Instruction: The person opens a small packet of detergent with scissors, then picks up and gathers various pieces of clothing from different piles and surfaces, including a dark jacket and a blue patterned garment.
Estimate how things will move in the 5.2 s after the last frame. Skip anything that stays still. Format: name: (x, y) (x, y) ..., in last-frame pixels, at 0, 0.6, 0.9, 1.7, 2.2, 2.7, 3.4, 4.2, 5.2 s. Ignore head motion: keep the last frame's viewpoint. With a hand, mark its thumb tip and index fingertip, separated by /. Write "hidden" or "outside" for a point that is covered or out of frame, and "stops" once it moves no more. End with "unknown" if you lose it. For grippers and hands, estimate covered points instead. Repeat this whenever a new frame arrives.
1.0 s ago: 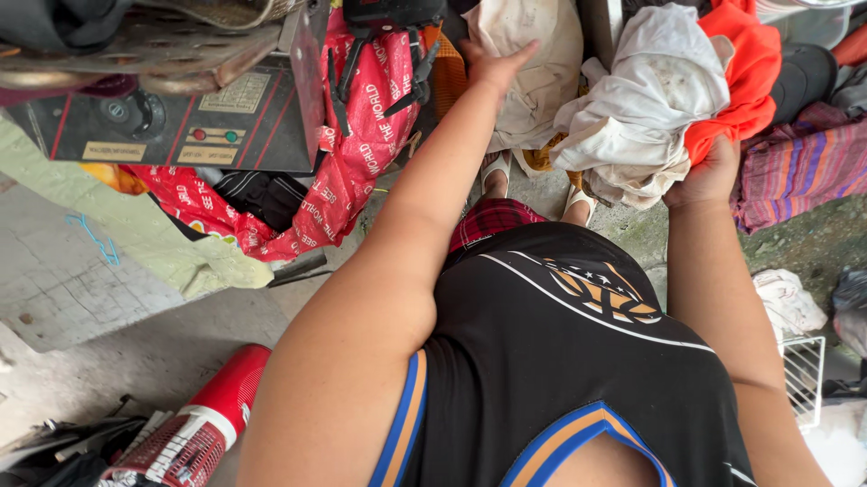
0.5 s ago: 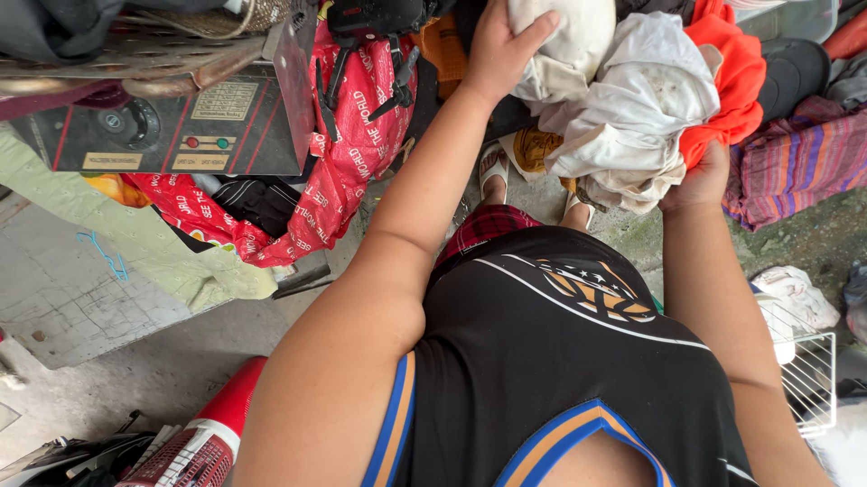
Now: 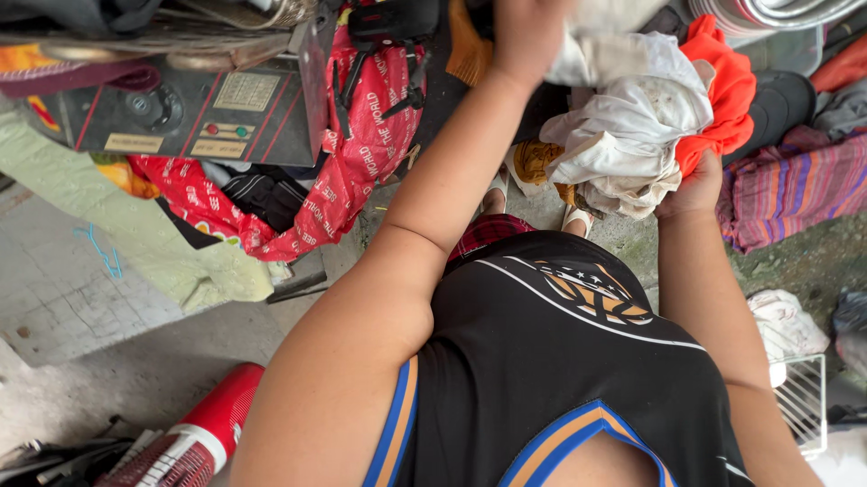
bundle of white, orange and mustard clothes: (650, 119) (649, 102) (627, 57) (623, 31) (624, 32) (627, 24) (629, 25) (637, 20) (642, 87)
beige garment: (536, 52) (504, 39) outside outside outside outside stops
right hand: (693, 141)/(673, 107) (675, 132)/(695, 84) (596, 66)/(631, 34) (585, 56)/(612, 22) (589, 50)/(609, 19) (594, 51)/(607, 19) (597, 58)/(609, 19) (600, 62)/(615, 20) (639, 102)/(664, 60)

